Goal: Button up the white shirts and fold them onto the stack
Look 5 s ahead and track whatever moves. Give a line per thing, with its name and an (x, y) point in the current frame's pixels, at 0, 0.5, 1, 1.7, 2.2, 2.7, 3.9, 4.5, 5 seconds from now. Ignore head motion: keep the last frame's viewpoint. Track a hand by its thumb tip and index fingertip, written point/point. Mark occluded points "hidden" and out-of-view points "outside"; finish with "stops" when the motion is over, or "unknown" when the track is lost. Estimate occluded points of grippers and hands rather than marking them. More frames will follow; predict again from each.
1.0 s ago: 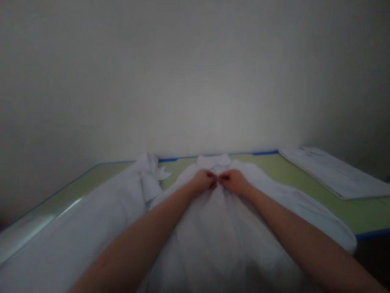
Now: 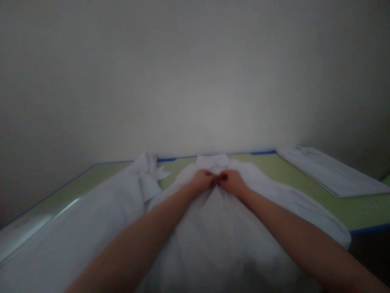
white button-up shirt: (221, 224) (221, 225) (223, 226) (222, 221) (223, 207) (222, 204) (224, 211) (224, 212) (225, 214)
left hand: (216, 178)/(216, 182) (214, 181)/(215, 182) (216, 180)/(218, 172) (217, 179)/(219, 171) (214, 170)/(215, 162) (213, 168)/(213, 165) (220, 185)/(218, 189) (217, 186)/(218, 191) (218, 189)/(218, 192)
right hand: (218, 182)/(218, 181) (218, 182)/(220, 183) (218, 180)/(222, 183) (223, 182)/(222, 175) (226, 172)/(226, 163) (225, 169)/(226, 163) (223, 181)/(223, 184) (221, 185)/(223, 188) (223, 187)/(222, 189)

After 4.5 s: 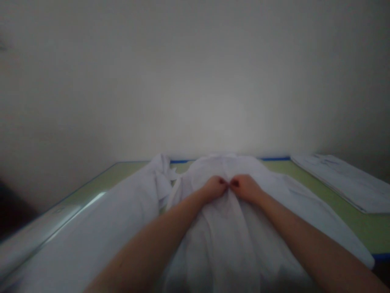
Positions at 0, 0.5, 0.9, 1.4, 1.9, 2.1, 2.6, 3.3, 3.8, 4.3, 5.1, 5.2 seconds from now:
white button-up shirt: (233, 212) (234, 214) (233, 214) (232, 214) (233, 213) (233, 213) (235, 214) (240, 222) (238, 226) (243, 227) (245, 230) (246, 231)
left hand: (227, 186)/(227, 191) (227, 189)/(228, 192) (229, 185)/(228, 189) (227, 187)/(227, 188) (229, 185)/(229, 181) (230, 192)/(227, 188) (233, 222)/(235, 194) (231, 221)/(230, 224) (232, 222)/(233, 228) (239, 220)/(240, 223) (243, 224)/(243, 228) (243, 225)/(243, 229)
right hand: (231, 186)/(232, 189) (233, 188)/(231, 189) (230, 189)/(230, 188) (229, 188)/(231, 188) (233, 187)/(233, 189) (234, 188)/(231, 188) (239, 200)/(234, 192) (250, 221)/(247, 218) (237, 217)/(243, 213) (251, 216)/(253, 221) (254, 230)/(252, 227) (253, 230)/(256, 229)

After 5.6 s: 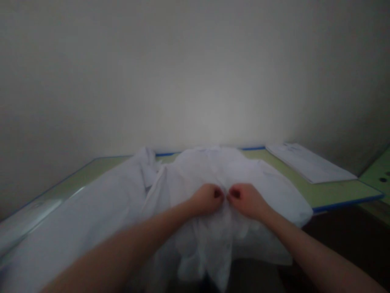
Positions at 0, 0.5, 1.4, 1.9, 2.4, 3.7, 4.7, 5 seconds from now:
white button-up shirt: (224, 203) (222, 202) (221, 202) (220, 203) (220, 204) (221, 195) (216, 190) (215, 188)
left hand: (221, 199)/(222, 203) (220, 201)/(222, 205) (218, 202)/(219, 206) (217, 199)/(218, 201) (216, 201)/(218, 196) (211, 206)/(215, 184) (210, 206)/(209, 205) (208, 203)/(208, 204)
right hand: (230, 197)/(233, 202) (226, 202)/(228, 208) (223, 203)/(221, 204) (222, 201)/(220, 202) (225, 202)/(226, 206) (227, 181)/(228, 182) (223, 200)/(215, 191) (218, 198)/(215, 198)

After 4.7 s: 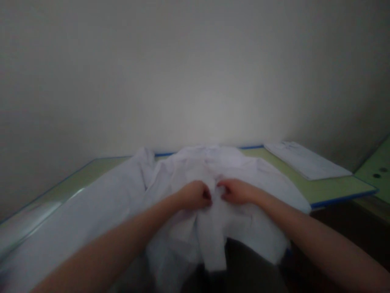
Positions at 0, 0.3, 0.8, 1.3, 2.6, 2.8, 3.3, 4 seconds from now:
white button-up shirt: (218, 190) (216, 187) (220, 189) (223, 192) (225, 202) stops
left hand: (211, 204)/(210, 204) (210, 202)/(209, 203) (221, 215)/(216, 214) (230, 227)/(228, 222) (235, 240)/(231, 234) (236, 243)/(232, 236) (233, 245)/(233, 240) (228, 242)/(230, 229)
right hand: (224, 199)/(217, 190) (219, 197)/(216, 197) (249, 213)/(246, 213) (234, 233)/(239, 231) (242, 242)/(236, 243) (240, 241)/(234, 239) (238, 246)/(237, 246) (232, 247)/(238, 248)

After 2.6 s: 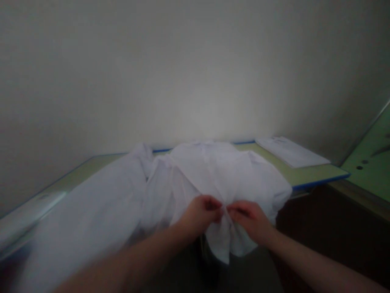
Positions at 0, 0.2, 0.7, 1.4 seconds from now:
right hand: (230, 213)/(225, 215) (229, 212)/(224, 212) (227, 216)/(226, 218) (222, 218)/(228, 220)

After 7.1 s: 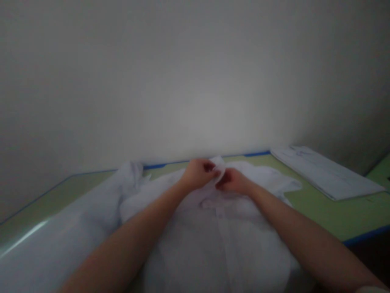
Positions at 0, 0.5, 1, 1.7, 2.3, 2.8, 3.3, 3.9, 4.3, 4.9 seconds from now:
left hand: (219, 172)/(216, 171) (216, 168)/(215, 171) (214, 165)/(213, 168) (221, 169)/(221, 169) (219, 168)/(218, 168) (220, 169)/(219, 171) (219, 173)/(219, 172) (220, 176)/(222, 174) (217, 170)/(220, 170) (216, 168)/(216, 170)
right hand: (219, 189)/(214, 180) (218, 178)/(219, 172) (221, 179)/(221, 177) (220, 170)/(226, 175) (222, 169)/(225, 173) (222, 170)/(227, 175) (224, 173)/(225, 175) (222, 174)/(221, 173) (224, 171)/(222, 170) (220, 172)/(222, 173)

